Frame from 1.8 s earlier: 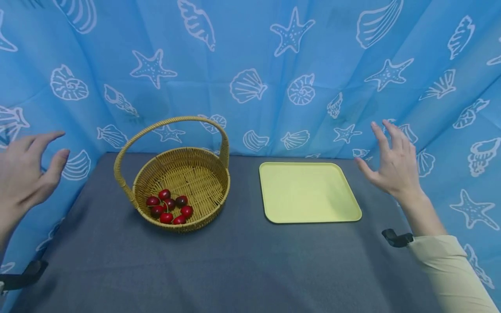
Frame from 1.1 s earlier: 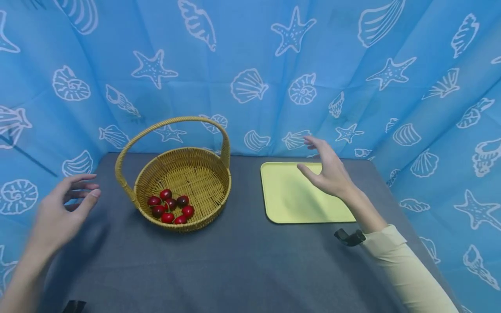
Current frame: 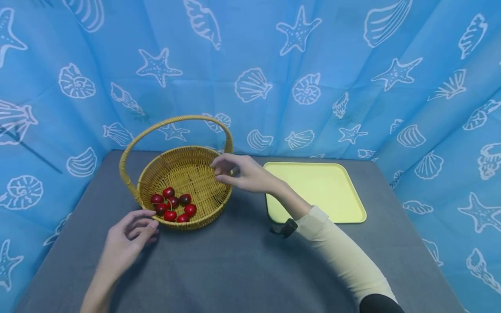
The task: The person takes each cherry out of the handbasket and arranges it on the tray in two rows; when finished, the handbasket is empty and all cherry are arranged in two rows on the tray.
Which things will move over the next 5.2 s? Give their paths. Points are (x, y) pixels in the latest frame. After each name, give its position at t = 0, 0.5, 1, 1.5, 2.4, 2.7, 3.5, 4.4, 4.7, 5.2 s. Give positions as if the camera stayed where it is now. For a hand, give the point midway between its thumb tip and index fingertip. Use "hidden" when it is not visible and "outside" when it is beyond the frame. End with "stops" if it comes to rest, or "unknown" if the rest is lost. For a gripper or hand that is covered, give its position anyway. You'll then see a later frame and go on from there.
dark red cherry: (185, 199) (185, 199) (185, 199) (185, 199) (185, 202) (184, 194) (197, 179) (258, 162) (274, 161) (282, 165)
right hand: (219, 174) (185, 170) (172, 174) (178, 187) (189, 202) (187, 196) (200, 179) (262, 165) (277, 163) (287, 166)

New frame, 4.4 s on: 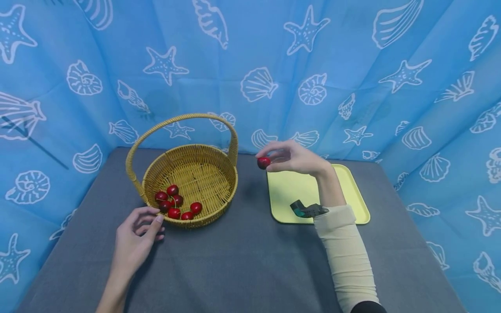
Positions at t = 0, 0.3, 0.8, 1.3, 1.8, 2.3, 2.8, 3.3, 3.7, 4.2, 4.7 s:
dark red cherry: (264, 162) (279, 161) (287, 165) (285, 171) stops
right hand: (267, 165) (282, 163) (291, 166) (289, 172) (291, 171) (294, 167) (283, 160) (255, 163) (223, 168) (191, 172) (183, 175)

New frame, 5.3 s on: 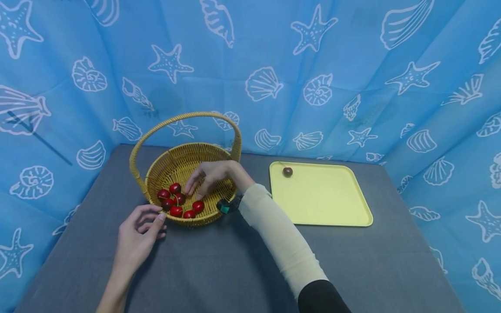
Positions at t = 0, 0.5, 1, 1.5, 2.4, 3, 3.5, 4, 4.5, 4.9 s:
red cherry: (198, 206) (198, 206) (199, 208) (197, 205) (214, 181) (264, 166) (301, 168) (304, 170) stops
right hand: (195, 195) (201, 206) (202, 208) (199, 205) (217, 181) (269, 169) (306, 170) (309, 172) stops

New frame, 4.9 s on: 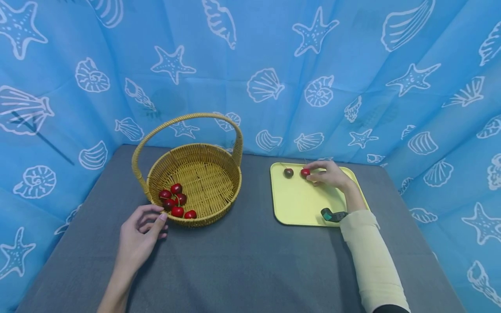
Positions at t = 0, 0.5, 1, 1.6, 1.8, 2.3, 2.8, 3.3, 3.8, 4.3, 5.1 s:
red cherry: (176, 189) (176, 189) (176, 189) (176, 189) (176, 189) (176, 189) (176, 189) (176, 189) (176, 188) (177, 190) (184, 179)
right hand: (311, 174) (314, 171) (306, 163) (269, 162) (250, 164) (203, 171) (177, 169) (178, 179) (180, 188) (180, 191) (187, 181)

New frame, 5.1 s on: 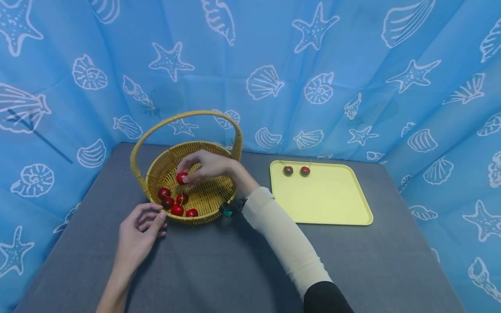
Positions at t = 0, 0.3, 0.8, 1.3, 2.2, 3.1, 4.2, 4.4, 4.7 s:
red cherry: (182, 177) (198, 178) (238, 168) (283, 165) (322, 165) (325, 174) stops
right hand: (186, 179) (202, 177) (244, 170) (289, 167) (325, 167) (327, 174) (314, 164) (305, 163) (288, 164)

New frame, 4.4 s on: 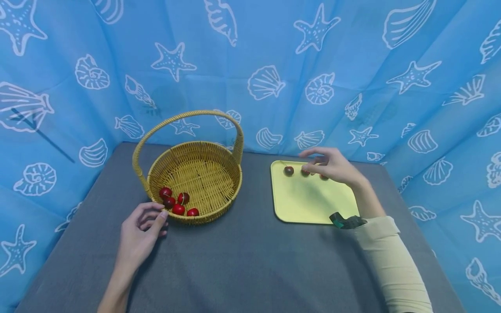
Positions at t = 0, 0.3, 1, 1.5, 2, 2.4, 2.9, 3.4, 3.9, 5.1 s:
red cherry: (183, 198) (183, 198) (183, 198) (183, 198) (183, 198) (183, 198) (182, 198) (183, 193) (185, 178) (249, 159)
right hand: (306, 163) (289, 164) (235, 168) (198, 163) (179, 166) (180, 181) (186, 197) (188, 193) (189, 181) (254, 162)

